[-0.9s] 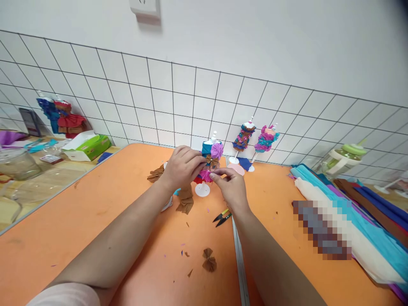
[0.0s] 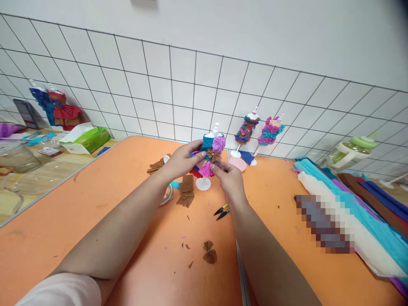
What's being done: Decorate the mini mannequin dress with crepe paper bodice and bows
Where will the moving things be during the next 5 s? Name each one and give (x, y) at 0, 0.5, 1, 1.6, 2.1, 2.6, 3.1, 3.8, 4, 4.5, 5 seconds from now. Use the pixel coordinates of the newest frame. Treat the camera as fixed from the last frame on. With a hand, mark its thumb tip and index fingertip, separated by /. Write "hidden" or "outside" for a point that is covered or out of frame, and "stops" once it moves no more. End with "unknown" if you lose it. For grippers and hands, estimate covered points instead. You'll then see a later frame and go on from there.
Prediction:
pink pleated crepe paper fan: (206, 170) (205, 169) (204, 169) (213, 197) (206, 177) (204, 177) (207, 174) (206, 172) (205, 171) stops
left hand: (208, 153)/(213, 142) (207, 153)/(212, 144) (205, 153)/(211, 147) (205, 155)/(210, 143) (198, 148)/(197, 132) (206, 156)/(208, 147) (203, 159)/(206, 154) (204, 158)/(207, 159) (205, 158)/(208, 158) (208, 161)/(211, 161) (209, 157)/(209, 148)
right hand: (211, 164)/(210, 165) (212, 163)/(212, 163) (210, 165)/(210, 166) (217, 193)/(218, 194) (213, 173)/(212, 173) (209, 171)/(210, 170) (212, 169)/(211, 164) (212, 168)/(212, 164) (211, 167)/(213, 166) (215, 164)/(219, 166) (213, 164)/(227, 166)

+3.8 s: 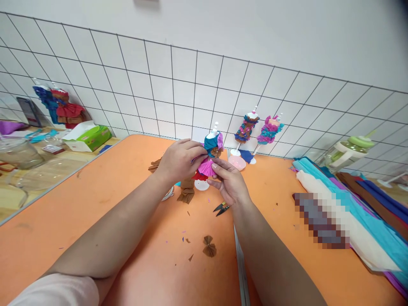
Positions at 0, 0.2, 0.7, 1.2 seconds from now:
left hand: (204, 155)/(207, 156) (205, 155)/(208, 156) (208, 158)/(211, 158) (209, 154)/(209, 145)
right hand: (212, 164)/(212, 161) (211, 163)/(213, 163) (215, 161)/(219, 163) (213, 161)/(226, 163)

